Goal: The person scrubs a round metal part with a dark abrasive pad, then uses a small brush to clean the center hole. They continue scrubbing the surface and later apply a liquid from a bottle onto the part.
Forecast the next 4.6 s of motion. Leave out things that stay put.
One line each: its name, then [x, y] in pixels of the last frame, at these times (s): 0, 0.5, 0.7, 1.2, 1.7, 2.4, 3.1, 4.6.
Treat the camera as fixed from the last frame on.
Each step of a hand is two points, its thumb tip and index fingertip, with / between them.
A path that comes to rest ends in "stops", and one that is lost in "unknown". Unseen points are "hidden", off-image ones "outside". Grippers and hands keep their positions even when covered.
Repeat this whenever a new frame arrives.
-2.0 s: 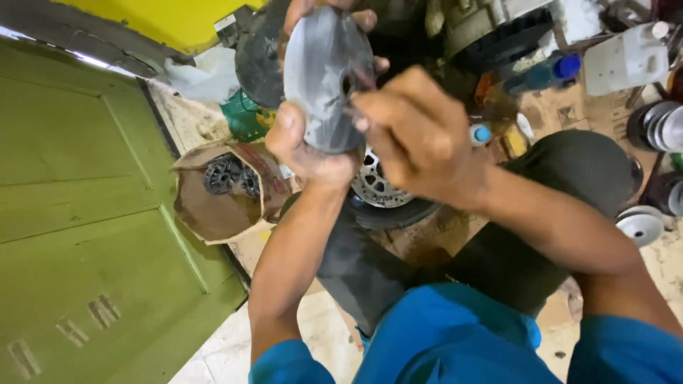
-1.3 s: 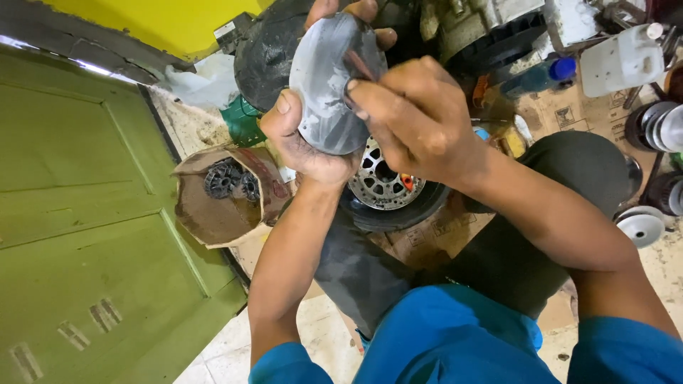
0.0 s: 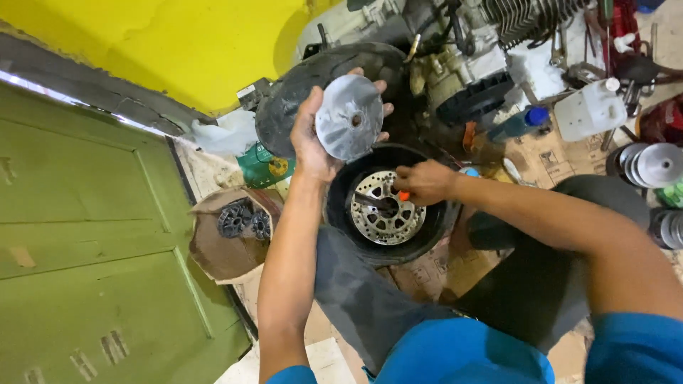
round silver metal pulley disc: [350, 117] [368, 116] [369, 114] [360, 109] [355, 107] [340, 107] [322, 102] [360, 108]
small brush with orange and red handle: [403, 188] [412, 114] [427, 101] [417, 92] [412, 106] [423, 143] [411, 141] [411, 154]
left hand: [318, 92]/[362, 73] [346, 96]/[379, 72] [346, 90]/[382, 69] [335, 90]/[369, 73] [325, 89]/[365, 67] [296, 98]/[339, 61] [281, 104]/[318, 62] [317, 99]/[364, 91]
right hand: [408, 194]/[401, 187] [394, 129]/[395, 106] [401, 114]/[400, 101] [388, 103]/[388, 89] [387, 118]/[387, 113] [401, 145]/[404, 138] [388, 141]/[391, 140] [382, 143]/[393, 158]

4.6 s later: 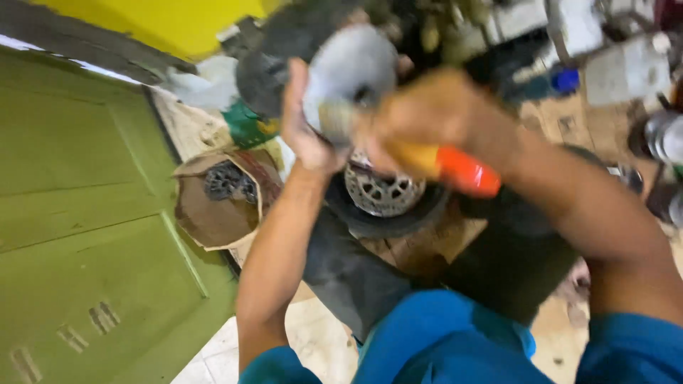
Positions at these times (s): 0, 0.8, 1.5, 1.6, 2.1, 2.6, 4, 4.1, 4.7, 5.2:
round silver metal pulley disc: [350, 80] [346, 85] [324, 88] [335, 96] [359, 81] [344, 83] [409, 153] [405, 162] [404, 161] [385, 151]
small brush with orange and red handle: [411, 153] [428, 136] [445, 130] [446, 131] [399, 163] [404, 173] [410, 186] stops
plastic bottle with dark blue cap: [542, 86] [542, 86] [542, 86] [542, 86] [542, 86] [542, 86] [644, 87] [596, 123] [600, 202] [563, 242]
left hand: [295, 67]/[356, 56] [277, 68]/[348, 30] [266, 91]/[338, 35] [278, 91]/[345, 40] [309, 71]/[368, 68] [323, 59]/[348, 44] [385, 136]/[414, 130] [385, 141]/[411, 133] [383, 143]/[409, 139] [355, 151]/[386, 126]
right hand: [374, 141]/[387, 156] [391, 127]/[398, 127] [437, 127]/[418, 120] [412, 117]/[418, 123] [379, 162]/[376, 156] [410, 178]/[397, 167] [592, 111]/[638, 66] [540, 144]/[574, 95] outside/[657, 124] [562, 205]/[534, 180]

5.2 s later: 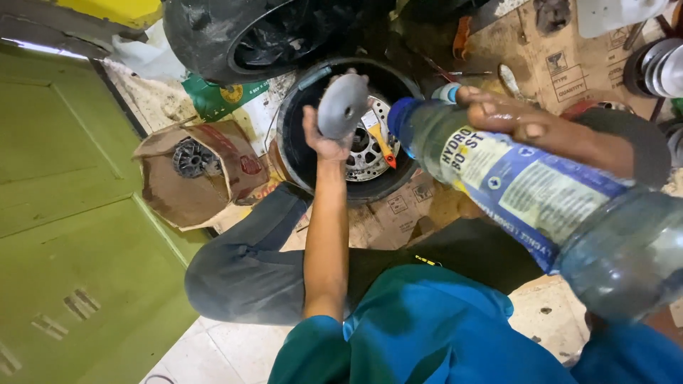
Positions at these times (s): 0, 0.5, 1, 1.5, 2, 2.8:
plastic bottle with dark blue cap: [528, 192] [532, 177] [527, 183] [525, 180] [514, 176] [532, 176]
left hand: [307, 109]/[342, 77] [289, 108]/[338, 77] [309, 109]/[353, 83] [325, 108]/[330, 117] [298, 101]/[343, 71] [305, 98]/[357, 75]
right hand: [524, 151]/[495, 125] [501, 216]/[533, 127] [533, 123]/[471, 110] [548, 126]/[477, 108] [560, 112]/[489, 95] [571, 122]/[501, 96]

